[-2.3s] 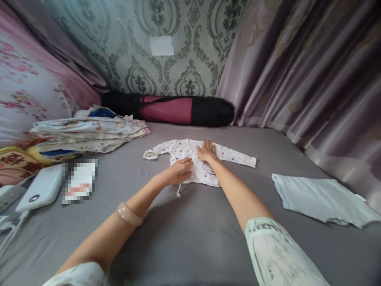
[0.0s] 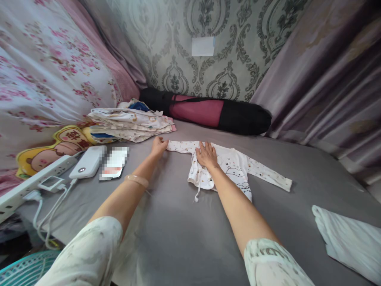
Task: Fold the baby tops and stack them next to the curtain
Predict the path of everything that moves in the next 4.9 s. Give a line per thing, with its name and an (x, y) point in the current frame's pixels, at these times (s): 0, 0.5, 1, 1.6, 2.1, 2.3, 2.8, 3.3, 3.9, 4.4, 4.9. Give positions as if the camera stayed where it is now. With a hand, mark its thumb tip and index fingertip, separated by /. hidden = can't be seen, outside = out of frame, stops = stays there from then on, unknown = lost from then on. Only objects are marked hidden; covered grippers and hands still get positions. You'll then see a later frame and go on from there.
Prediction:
left hand: (168, 141)/(164, 138) (167, 142)/(172, 140) (169, 144)/(171, 141) (185, 176)/(183, 172) (191, 178)/(190, 174) (189, 177)/(190, 169) (183, 181)/(188, 170) (204, 187)/(204, 184) (208, 191)/(206, 184) (209, 184)/(206, 183) (212, 183)/(210, 186)
right hand: (197, 149)/(201, 142) (197, 149)/(198, 143) (197, 148)/(198, 142) (249, 184)/(249, 178) (244, 197)/(248, 189) (245, 197)/(248, 187) (247, 200)/(245, 191) (246, 199)/(236, 192) (249, 201)/(246, 188) (217, 184)/(216, 180) (225, 174)/(224, 177)

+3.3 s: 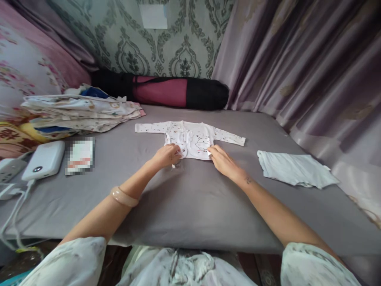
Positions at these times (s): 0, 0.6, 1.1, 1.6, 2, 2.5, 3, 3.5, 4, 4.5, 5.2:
left hand: (180, 155)/(180, 154) (184, 158)/(182, 154) (184, 152)/(182, 153) (185, 151)/(185, 155) (188, 158)/(191, 156) (166, 146)/(165, 147) (167, 149)/(164, 154) (165, 151)/(164, 155) (166, 148)/(164, 145) (168, 153)/(170, 145) (175, 141)/(177, 144)
right hand: (213, 155)/(206, 153) (216, 157)/(213, 149) (191, 151)/(190, 149) (196, 142)/(195, 144) (191, 142)/(190, 143) (190, 130)/(190, 134) (187, 131)/(189, 129) (190, 127)/(189, 125) (189, 125)/(187, 123) (172, 130)/(177, 124) (184, 149)/(186, 146)

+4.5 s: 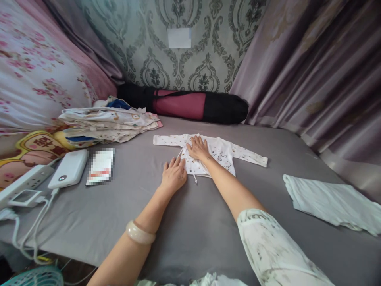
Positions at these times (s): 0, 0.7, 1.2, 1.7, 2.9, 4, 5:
left hand: (183, 170)/(185, 161) (192, 158)/(193, 160) (205, 152)/(201, 150) unknown
right hand: (188, 144)/(192, 138) (200, 168)/(202, 163) (208, 170)/(205, 165) (209, 171)/(205, 165) (227, 175)/(230, 167) (217, 157)/(223, 149) (207, 144)/(212, 140)

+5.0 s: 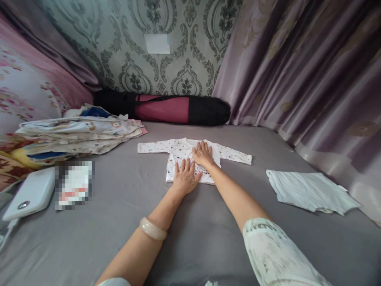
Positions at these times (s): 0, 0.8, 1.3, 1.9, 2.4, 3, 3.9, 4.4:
left hand: (201, 173)/(194, 162) (200, 170)/(192, 161) (183, 165)/(177, 157) (179, 165)/(177, 156) (180, 165)/(177, 157) (197, 170)/(195, 161) (207, 173)/(196, 166) (205, 159)/(200, 158)
right hand: (194, 147)/(199, 143) (201, 145)/(208, 141) (182, 150)/(185, 143) (177, 146)/(179, 140) (181, 141)/(182, 137) (215, 150)/(219, 146) (239, 156)/(239, 153) (248, 158)/(250, 156)

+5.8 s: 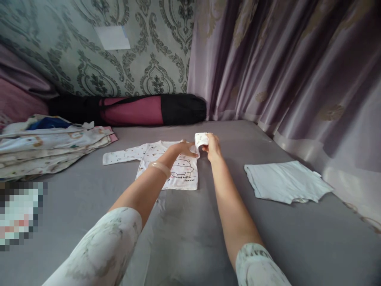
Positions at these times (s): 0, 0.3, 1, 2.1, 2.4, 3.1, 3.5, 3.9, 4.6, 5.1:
left hand: (198, 157)/(195, 144) (181, 147)/(178, 140) (165, 148)/(167, 144) (165, 156)/(168, 151) (164, 156)/(167, 151) (166, 163)/(170, 158) (161, 159)/(164, 156) (156, 156)/(158, 151) (135, 151)/(140, 150) (110, 156)/(105, 157)
right hand: (207, 134)/(204, 135) (197, 137)/(196, 137) (196, 136)/(188, 139) (191, 152)/(193, 144) (190, 151)/(192, 144) (182, 149)/(189, 143) (173, 143)/(183, 139) (173, 145)/(184, 140) (159, 149)/(166, 142) (156, 147)/(160, 142)

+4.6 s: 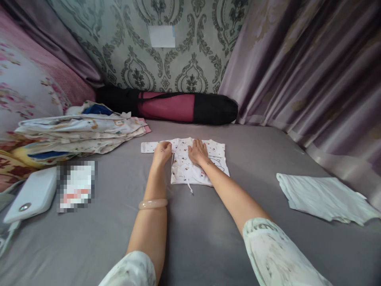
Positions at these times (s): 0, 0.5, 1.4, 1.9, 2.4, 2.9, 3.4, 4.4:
left hand: (170, 144)/(173, 144) (149, 146)/(143, 147) (144, 139)/(143, 142) (152, 131)/(157, 129) (173, 129)/(172, 130) (190, 136)/(190, 137) (198, 143)/(198, 138) (182, 148)/(184, 140)
right hand: (189, 146)/(195, 140) (188, 144)/(190, 139) (176, 146)/(177, 142) (169, 150)/(175, 139) (203, 136)/(199, 137) (206, 139)/(200, 139) (203, 138)/(199, 133) (211, 146)/(205, 138)

